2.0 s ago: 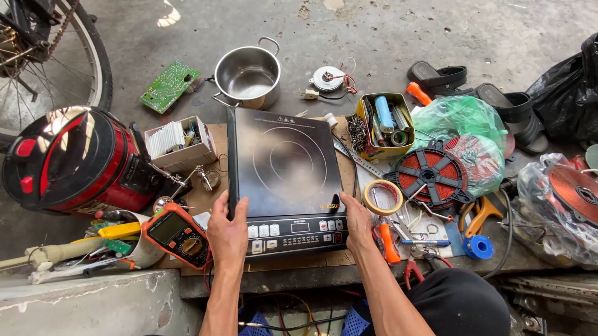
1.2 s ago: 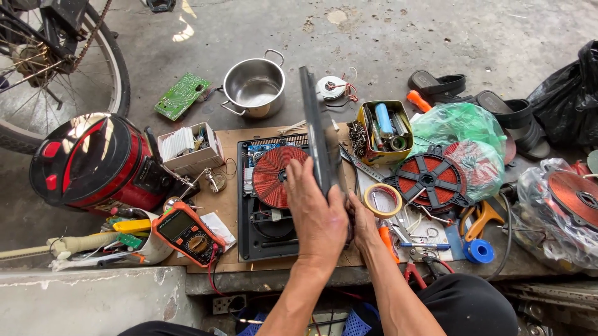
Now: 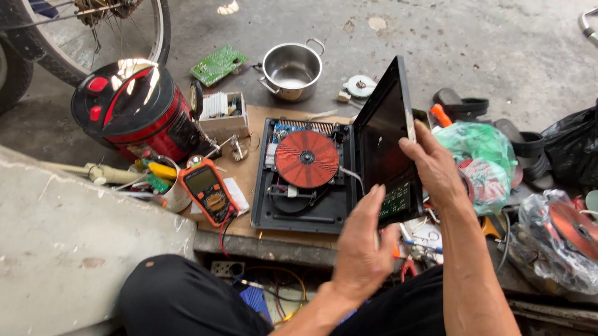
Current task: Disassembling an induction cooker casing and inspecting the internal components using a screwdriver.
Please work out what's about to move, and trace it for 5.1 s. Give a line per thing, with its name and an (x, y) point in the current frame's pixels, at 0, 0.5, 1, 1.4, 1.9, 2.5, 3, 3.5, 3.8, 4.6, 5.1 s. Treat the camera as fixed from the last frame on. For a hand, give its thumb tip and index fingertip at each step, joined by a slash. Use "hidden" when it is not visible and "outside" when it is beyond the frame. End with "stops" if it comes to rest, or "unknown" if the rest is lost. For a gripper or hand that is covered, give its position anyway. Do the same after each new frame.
left hand: (393, 230)/(381, 191) (262, 190)/(255, 178) (255, 181)/(262, 158) (255, 183)/(263, 157) (256, 181)/(263, 157) (258, 180)/(264, 157) (257, 180)/(264, 157) (257, 179)/(263, 156) (257, 178)/(263, 156) (257, 166)/(262, 132) (267, 159)/(264, 133)
right hand: (407, 145)/(411, 122) (400, 129)/(406, 110) (415, 126)/(419, 111) (418, 131)/(420, 114) stops

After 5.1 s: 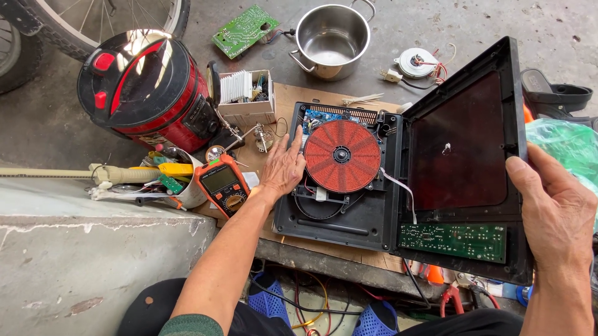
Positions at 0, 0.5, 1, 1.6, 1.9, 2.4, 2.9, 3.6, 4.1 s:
black induction cooker top cover: (460, 166) (458, 161) (456, 160) (456, 159) (456, 160) (456, 159) (453, 156) (465, 168) (485, 196)
left hand: (300, 158)/(298, 127) (301, 161)/(298, 130) (301, 161)/(299, 130) (301, 161)/(299, 130) (300, 160)/(298, 130) (300, 160)/(299, 130) (299, 153)/(299, 123) (288, 157)/(278, 132) (327, 225)/(319, 201)

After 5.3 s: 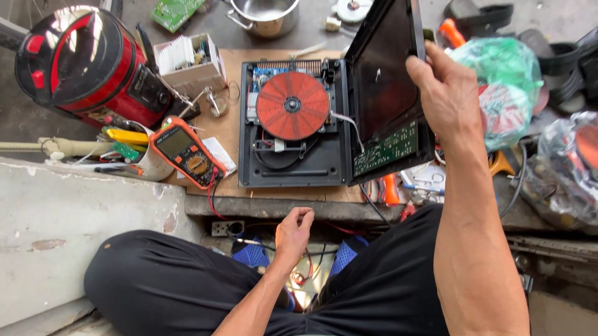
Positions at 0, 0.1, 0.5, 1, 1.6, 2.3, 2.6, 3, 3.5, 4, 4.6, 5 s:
black induction cooker top cover: (387, 93) (392, 89) (407, 100) (405, 108) (402, 98) (395, 92) stops
white power strip: (226, 229) (226, 229) (226, 229) (226, 229) (226, 229) (226, 229) (226, 229) (226, 229) (240, 215) (248, 196) (259, 210) (256, 213)
black power plug with cord: (235, 228) (235, 228) (235, 228) (235, 228) (235, 228) (235, 228) (235, 228) (212, 224) (263, 213) (268, 211) (269, 230) (271, 230)
left hand: (310, 216)/(311, 214) (306, 208)/(300, 203) (261, 187)/(258, 187) (255, 189)/(262, 190) (251, 186)/(259, 191) (268, 195)/(285, 207) (218, 233)/(215, 237) (250, 226)/(261, 230) (295, 253)/(305, 243) (226, 186)/(273, 184) (244, 194)/(274, 195) (242, 200)/(270, 201)
right hand: (415, 66)/(420, 42) (421, 63)/(425, 47) (463, 83)/(466, 72) (463, 96)/(463, 87) (453, 85)/(467, 65) (478, 191)/(474, 194) (330, 198)/(324, 193) (236, 224)/(242, 218) (278, 215)/(282, 215) (289, 216)/(285, 224) (275, 234)/(285, 251) (276, 236)/(286, 252)

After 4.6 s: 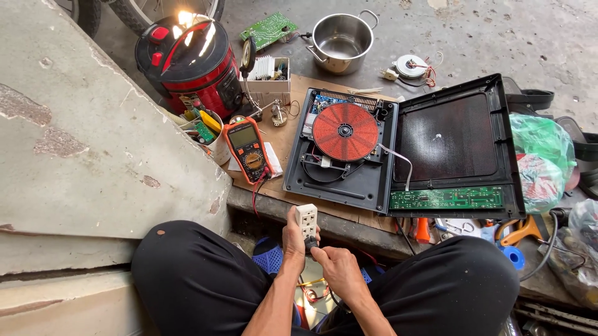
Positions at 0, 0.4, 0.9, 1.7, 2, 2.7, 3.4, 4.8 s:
white power strip: (307, 224) (304, 226) (282, 236) (269, 231) (263, 229) stops
black power plug with cord: (311, 245) (313, 246) (323, 261) hidden hidden hidden hidden hidden
left hand: (290, 209)/(314, 217) (286, 214)/(310, 221) (264, 229)/(289, 234) (347, 180)/(336, 156) (360, 184)/(353, 157) (362, 185)/(354, 156) (346, 164)/(327, 142) (367, 144)/(364, 126)
right hand: (315, 250)/(321, 270) (316, 253)/(320, 271) (325, 268)/(333, 283) (447, 214)/(451, 198) (424, 204)/(428, 190) (420, 205)/(425, 192) (422, 206)/(429, 191) (421, 220)/(432, 205)

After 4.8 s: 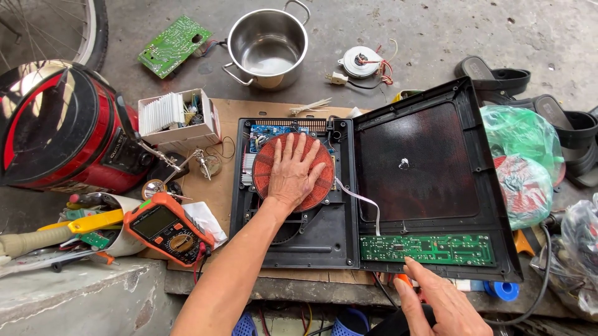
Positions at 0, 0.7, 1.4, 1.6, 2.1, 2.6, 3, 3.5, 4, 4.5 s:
orange-handled screwdriver: (403, 280) (411, 274) (395, 253) (387, 244) (358, 208) (306, 122) (328, 117) (368, 118) (388, 120) (393, 126)
left hand: (324, 165)/(318, 141) (342, 193)/(331, 153) (339, 202)/(328, 166) (340, 202)/(329, 166) (317, 214)/(300, 182) (291, 207)/(268, 176) (291, 202)/(266, 174) (293, 188)/(271, 159) (328, 172)/(315, 144) (330, 167)/(323, 142)
right hand: (401, 289)/(412, 266) (411, 286)/(419, 271) (442, 315)/(439, 308) unknown

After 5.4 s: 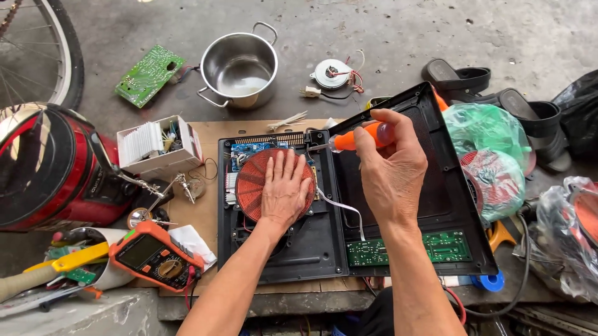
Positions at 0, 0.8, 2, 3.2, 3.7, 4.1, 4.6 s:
orange-handled screwdriver: (349, 141) (334, 142) (329, 143) (209, 193) (208, 188) (201, 194) (210, 201)
left hand: (312, 178)/(304, 155) (300, 182)/(280, 158) (280, 189)/(256, 164) (232, 206)/(229, 197) (232, 205)/(232, 194) (233, 203)/(232, 197) (235, 203)/(233, 189)
right hand: (358, 132)/(372, 112) (346, 132)/(360, 111) (340, 132)/(353, 111) (198, 196)/(198, 173) (197, 194)/(196, 173) (197, 203)/(185, 185) (210, 203)/(209, 196)

